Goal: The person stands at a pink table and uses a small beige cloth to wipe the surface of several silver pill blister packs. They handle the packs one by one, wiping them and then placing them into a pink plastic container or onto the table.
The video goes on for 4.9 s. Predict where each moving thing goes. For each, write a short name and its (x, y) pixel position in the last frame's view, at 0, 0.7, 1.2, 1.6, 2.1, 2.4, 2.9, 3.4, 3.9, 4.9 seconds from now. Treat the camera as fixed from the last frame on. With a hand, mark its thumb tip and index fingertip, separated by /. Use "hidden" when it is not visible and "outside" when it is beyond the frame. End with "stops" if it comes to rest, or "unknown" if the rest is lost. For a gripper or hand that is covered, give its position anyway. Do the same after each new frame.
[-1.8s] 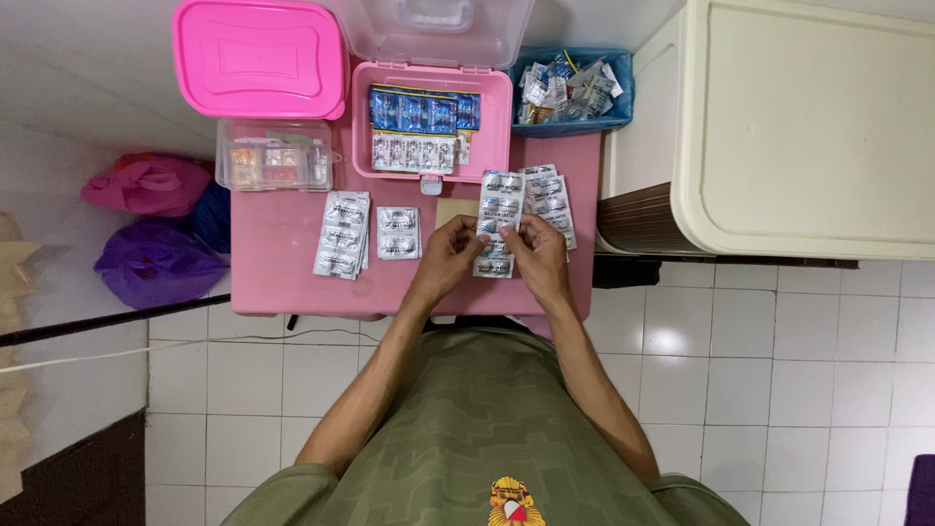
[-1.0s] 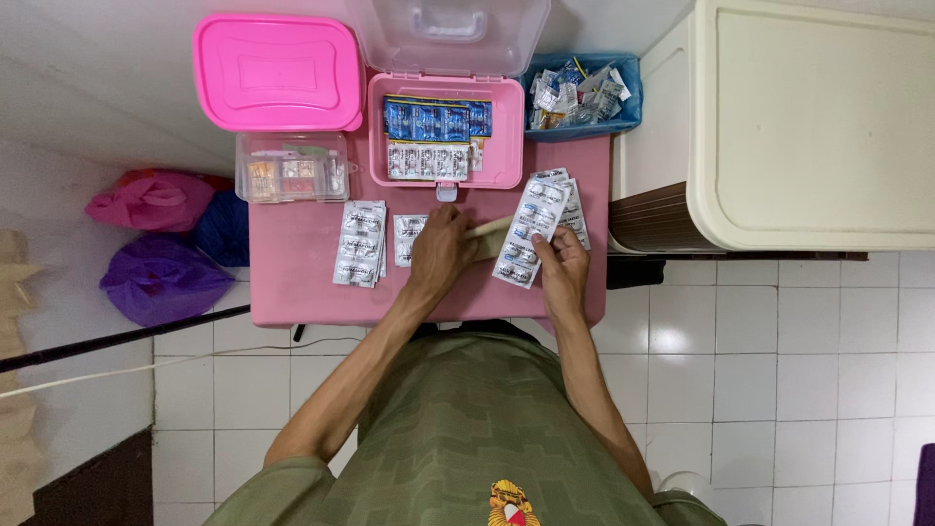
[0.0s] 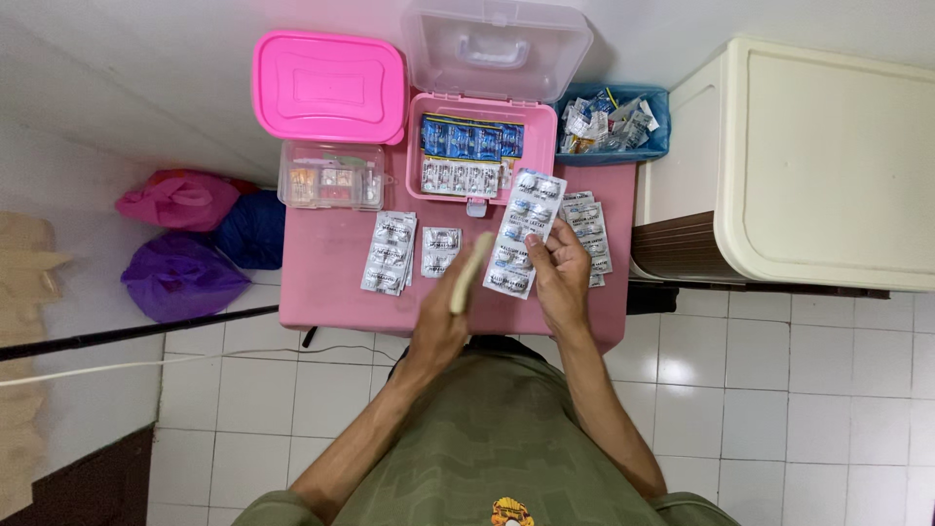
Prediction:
small beige cloth: (469, 272) (490, 236) (483, 234) (476, 255) (479, 243) (461, 241) (475, 237) (495, 261) (491, 249) (489, 246)
silver pill blister pack: (524, 234) (508, 255) (509, 253) (519, 234) (510, 247) (513, 247) (509, 246) (523, 227) (519, 232) (532, 222)
left hand: (464, 294)/(471, 243) (482, 256)/(493, 208) (481, 246)/(482, 199) (467, 273)/(479, 222) (474, 255)/(484, 215) (458, 257)/(446, 212) (478, 261)/(470, 244) (500, 306)/(519, 269) (487, 283)/(490, 229) (481, 280)/(486, 228)
right hand: (527, 238)/(527, 216) (508, 254)/(516, 211) (512, 253)/(533, 207) (523, 237)/(536, 205) (517, 246)/(524, 218) (519, 245)/(528, 219) (517, 247)/(526, 221) (530, 234)/(539, 209) (518, 236)/(531, 212) (525, 241)/(540, 220)

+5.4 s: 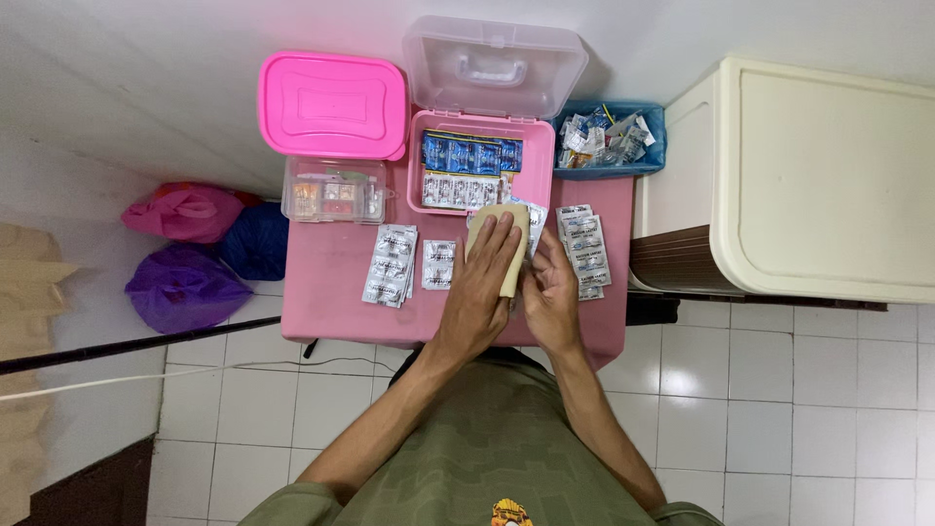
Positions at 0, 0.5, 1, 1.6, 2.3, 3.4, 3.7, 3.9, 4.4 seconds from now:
small beige cloth: (500, 245) (480, 235) (481, 258) (479, 248) (472, 239) (493, 259) (470, 274) (491, 249) (473, 261)
silver pill blister pack: (529, 245) (514, 265) (525, 243) (525, 242) (523, 294) (511, 273) stops
left hand: (501, 280)/(516, 226) (473, 257)/(479, 208) (476, 280)/(483, 236) (475, 276)/(487, 237) (467, 268)/(483, 230) (485, 299)/(500, 246) (465, 288)/(471, 254) (486, 275)/(496, 228) (466, 280)/(473, 237)
right hand: (518, 269)/(535, 222) (518, 268)/(531, 230) (526, 250)/(536, 225) (523, 259)/(544, 223) (528, 281)/(532, 254) (514, 257)/(523, 220) (526, 248)/(538, 213) (516, 254)/(529, 217) (524, 249)/(533, 216)

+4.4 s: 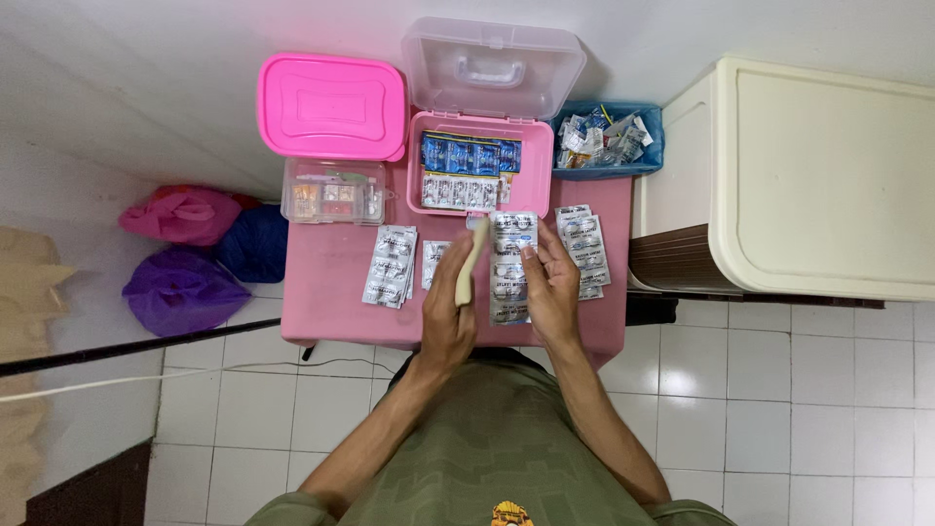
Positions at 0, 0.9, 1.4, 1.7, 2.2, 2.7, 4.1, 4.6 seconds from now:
small beige cloth: (472, 262) (494, 270) (492, 288) (489, 279) (484, 258) (476, 252) (463, 263) (476, 258)
silver pill blister pack: (513, 267) (512, 261) (519, 254) (506, 259) (512, 258) (516, 240) (499, 252) (506, 259)
left hand: (466, 281)/(473, 237) (481, 295)/(495, 249) (482, 311)/(497, 273) (485, 313)/(505, 266) (479, 286)/(481, 236) (466, 282)/(472, 233) (470, 284)/(465, 246) (474, 288)/(475, 237)
right hand: (523, 249)/(532, 217) (525, 242)/(524, 237) (539, 231)/(538, 227) (521, 239)/(521, 233) (511, 258)/(523, 234) (518, 253)/(505, 246) (507, 260)/(524, 223) (514, 255)/(506, 239)

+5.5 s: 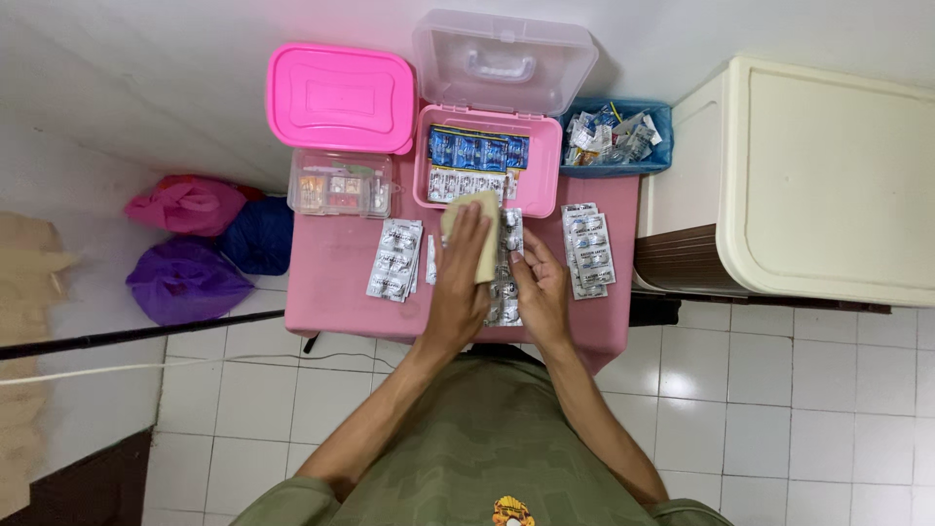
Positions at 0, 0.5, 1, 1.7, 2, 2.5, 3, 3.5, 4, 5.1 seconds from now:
small beige cloth: (475, 234) (499, 272) (505, 295) (494, 267) (502, 245) (471, 225) (514, 239) (525, 256) (493, 260) (531, 268)
silver pill blister pack: (504, 267) (517, 255) (540, 235) (523, 256) (516, 284) (512, 275) (495, 275) (481, 267) (464, 267) (478, 259)
left hand: (477, 268)/(485, 218) (491, 307)/(509, 263) (493, 332)/(510, 285) (486, 287)/(497, 247) (489, 280)/(523, 237) (470, 239)/(466, 195) (488, 254)/(485, 243) (464, 238)/(468, 241) (461, 256)/(477, 260) (441, 241)/(456, 236)
right hand: (512, 254)/(513, 224) (529, 239)/(537, 213) (552, 224)/(561, 200) (533, 244)/(542, 215) (518, 258)/(513, 234) (520, 265)/(522, 240) (507, 265)/(518, 249) (525, 256)/(528, 243) (502, 286)/(487, 249) (525, 292)/(530, 257)

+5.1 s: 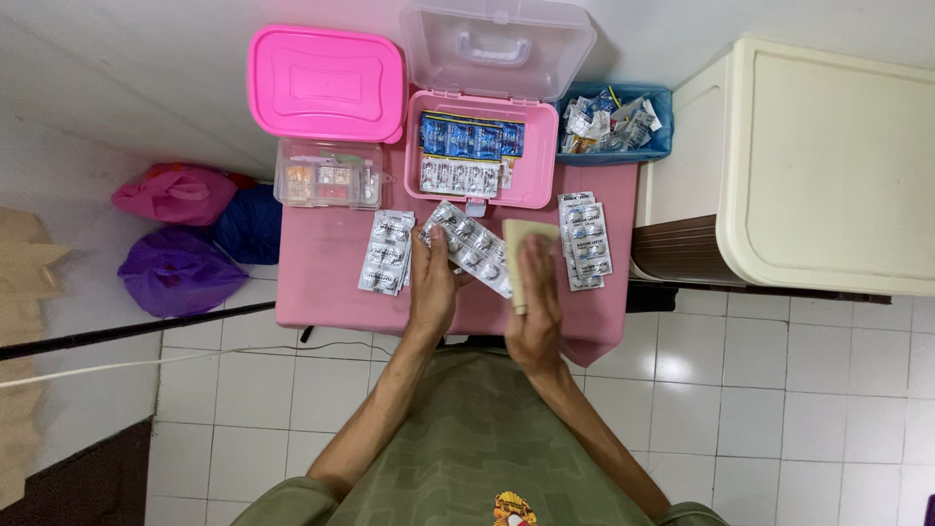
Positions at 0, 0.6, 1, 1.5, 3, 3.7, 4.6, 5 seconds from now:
small beige cloth: (527, 259) (513, 250) (492, 274) (513, 252) (504, 230) (519, 246) stops
silver pill blister pack: (473, 250) (475, 235) (464, 229) (458, 224) (484, 268) (456, 257) (460, 262) (445, 254)
left hand: (435, 231)/(451, 225) (468, 243)/(432, 199) (460, 236)/(463, 215) (467, 246)/(453, 212) (484, 268)/(480, 219) (454, 247)/(447, 212) (435, 227)/(443, 214) (390, 218)/(423, 223)
right hand: (521, 283)/(526, 248) (521, 275)/(521, 235) (499, 308)/(481, 265) (520, 276)/(521, 234) (511, 260)/(505, 213) (529, 242)/(533, 220) (489, 261)/(482, 241) (480, 272)/(476, 249)

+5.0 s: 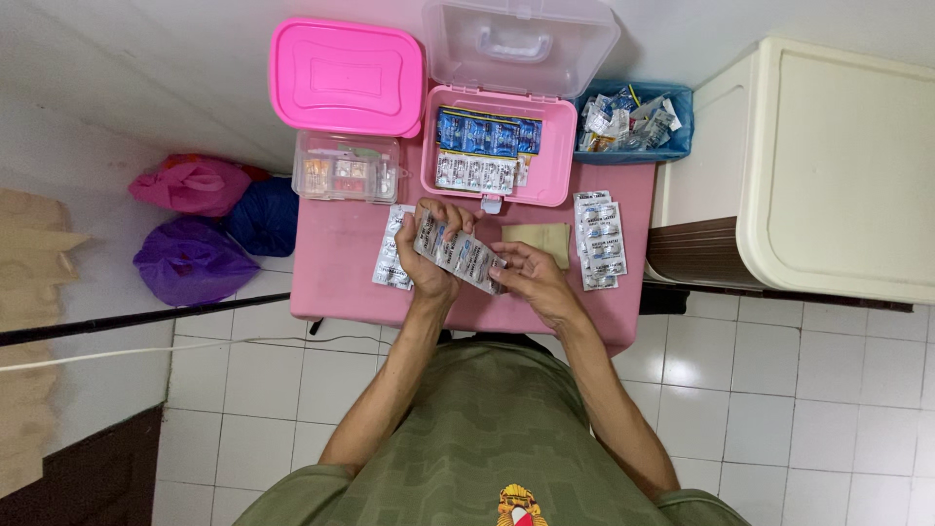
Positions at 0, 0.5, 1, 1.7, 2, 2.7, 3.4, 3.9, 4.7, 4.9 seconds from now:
silver pill blister pack: (460, 253) (484, 217) (483, 167) (481, 121) (501, 134) (473, 151) (476, 133) (481, 131) (487, 138) (487, 138)
left hand: (407, 216)/(440, 222) (451, 207)/(456, 202) (449, 184)/(447, 181) (465, 165)/(459, 146) (460, 136)/(447, 111) (453, 150)/(454, 149) (494, 186)/(474, 156) (503, 194)/(485, 162) (566, 283)/(567, 272) (572, 274)/(566, 263)
right hand: (493, 272)/(490, 249) (522, 220)/(531, 194) (523, 165)/(530, 148) (517, 132)/(524, 123) (526, 114)/(524, 98) (491, 186)/(498, 158) (500, 163)/(496, 140) (513, 153)/(507, 132) (583, 270)/(614, 238) (587, 273)/(615, 245)

